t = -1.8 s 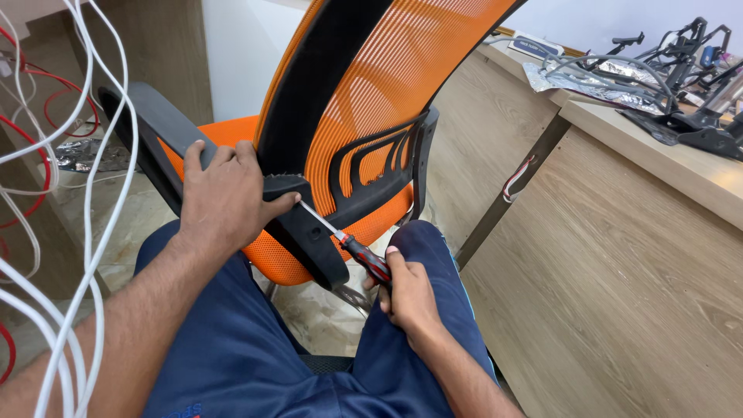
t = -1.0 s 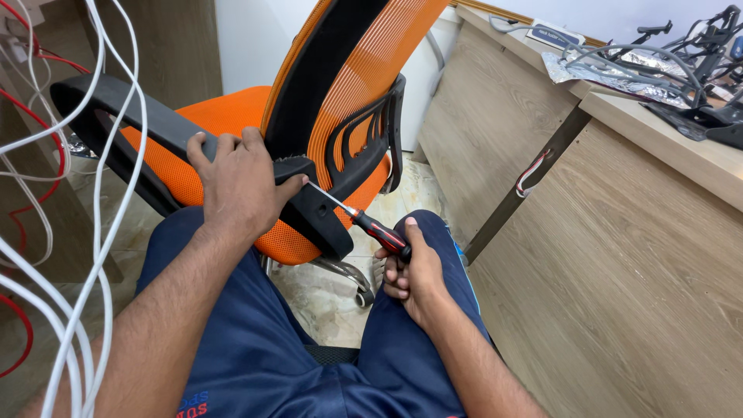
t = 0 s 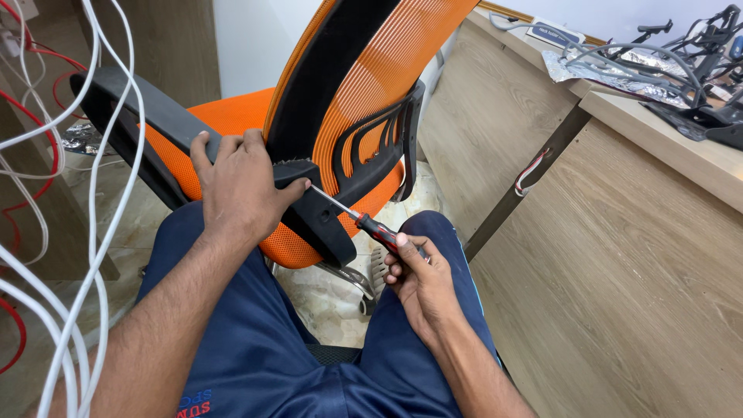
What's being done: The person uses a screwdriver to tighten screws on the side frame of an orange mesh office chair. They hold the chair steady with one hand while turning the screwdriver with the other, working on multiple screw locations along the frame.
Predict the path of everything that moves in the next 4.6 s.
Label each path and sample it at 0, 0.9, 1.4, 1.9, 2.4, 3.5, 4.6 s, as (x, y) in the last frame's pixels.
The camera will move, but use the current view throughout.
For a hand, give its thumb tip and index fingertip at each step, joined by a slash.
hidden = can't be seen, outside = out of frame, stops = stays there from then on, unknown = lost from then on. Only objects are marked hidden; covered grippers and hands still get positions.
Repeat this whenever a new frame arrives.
right hand: (403, 235)/(396, 241) (398, 241)/(390, 248) (406, 239)/(385, 260) (419, 234)/(385, 263) (398, 239)/(380, 249) (372, 258)/(373, 226) (401, 238)/(390, 258)

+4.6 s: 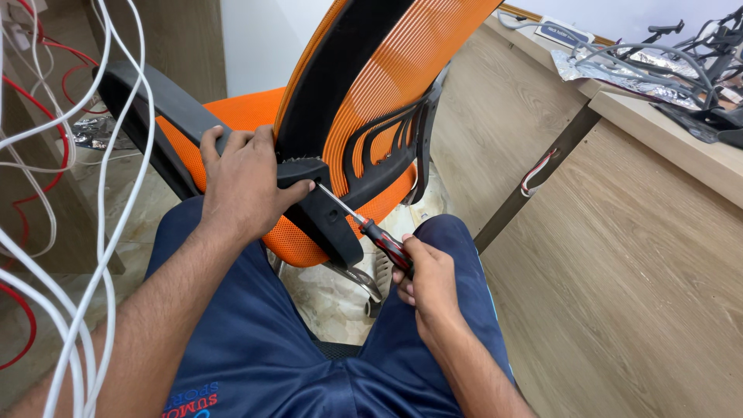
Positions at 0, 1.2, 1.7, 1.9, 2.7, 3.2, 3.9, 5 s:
right hand: (408, 238)/(397, 258) (409, 239)/(408, 229) (399, 239)/(404, 222) (408, 233)/(381, 254) (403, 242)/(394, 234) (416, 234)/(395, 246) (414, 239)/(398, 234) (410, 239)/(396, 236)

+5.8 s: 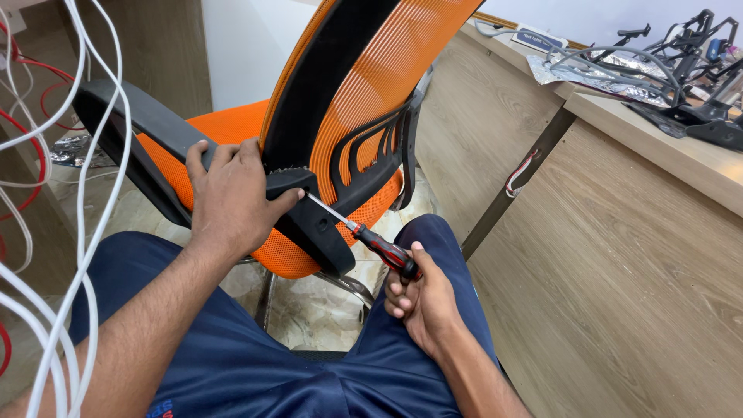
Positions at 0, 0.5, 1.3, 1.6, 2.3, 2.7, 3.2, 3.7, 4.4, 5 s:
left hand: (296, 196)/(252, 153) (295, 196)/(252, 154) (298, 196)/(254, 154) (298, 196)/(254, 152) (299, 196)/(256, 153) (300, 197)/(257, 153) (300, 198)/(257, 154) (299, 197)/(256, 155) (283, 216)/(256, 143) (282, 211)/(253, 136)
right hand: (414, 236)/(387, 253) (402, 254)/(393, 238) (391, 260)/(390, 243) (401, 247)/(386, 261) (397, 262)/(392, 256) (396, 258)/(390, 254) (407, 243)/(392, 267) (421, 246)/(402, 259) (418, 250)/(418, 246) (415, 266)/(420, 244)

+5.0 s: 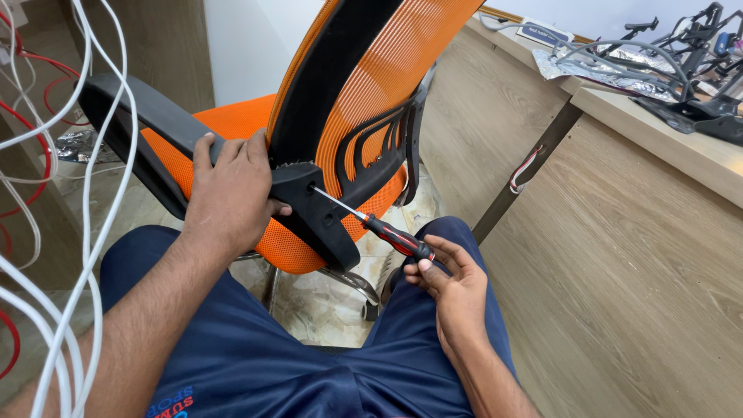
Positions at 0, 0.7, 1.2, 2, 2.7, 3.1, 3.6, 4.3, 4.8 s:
left hand: (287, 206)/(259, 130) (287, 208)/(261, 142) (287, 210)/(262, 144) (287, 210)/(262, 139) (287, 209)/(261, 144) (288, 209)/(261, 140) (289, 210)/(264, 142) (287, 210)/(262, 146) (300, 205)/(261, 140)
right hand: (421, 261)/(426, 239) (432, 246)/(416, 254) (424, 255)/(418, 244) (431, 240)/(406, 273) (418, 251)/(416, 242) (424, 250)/(416, 244) (429, 239)/(404, 275) (405, 262)/(415, 239) (413, 254)/(410, 244)

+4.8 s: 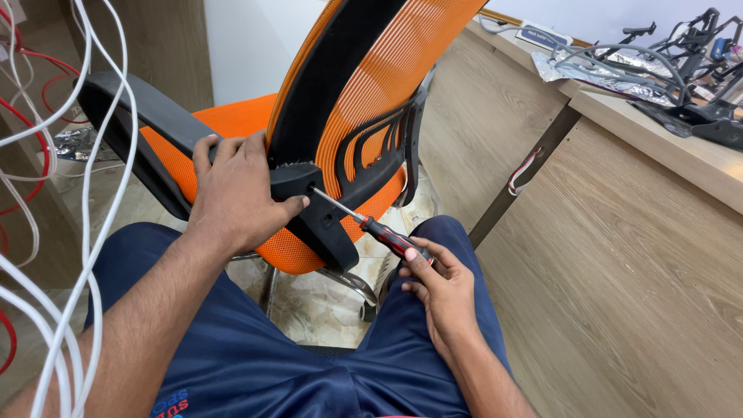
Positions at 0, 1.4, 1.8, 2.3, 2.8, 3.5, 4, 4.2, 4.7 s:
red and black screwdriver: (373, 226) (382, 262) (364, 259) (357, 257) (402, 242) (373, 244) (352, 241) (350, 241) (355, 248)
left hand: (300, 205)/(262, 140) (321, 226)/(295, 216) (320, 226)/(294, 215) (304, 223)/(282, 214) (296, 229)/(226, 212) (277, 188)/(218, 127) (285, 200)/(233, 157) (285, 200)/(233, 158) (291, 201)/(240, 160)
right hand: (413, 254)/(410, 245) (410, 278)/(419, 272) (384, 277)/(377, 264) (370, 286)/(370, 261) (433, 257)/(418, 250) (399, 265)/(389, 248) (372, 263)/(367, 245) (372, 264)/(365, 248) (371, 277)/(360, 256)

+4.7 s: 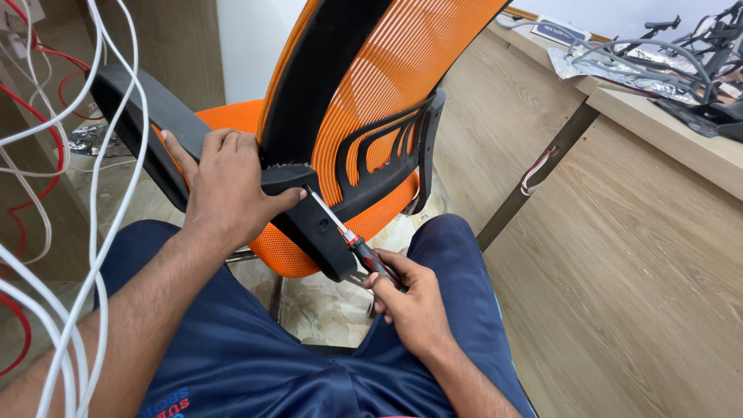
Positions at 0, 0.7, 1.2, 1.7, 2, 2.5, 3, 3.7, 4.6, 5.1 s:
red and black screwdriver: (360, 247) (354, 247) (356, 246) (359, 243) (352, 242) (349, 250) (350, 246) (346, 249) (403, 245) (402, 247)
right hand: (375, 278)/(365, 255) (372, 271)/(354, 257) (373, 264)/(354, 255) (384, 251)/(355, 252) (369, 255)/(351, 261) (349, 273)/(355, 241) (353, 269)/(359, 242) (355, 257)/(336, 253) (407, 259)/(403, 258) (405, 261)/(400, 258)

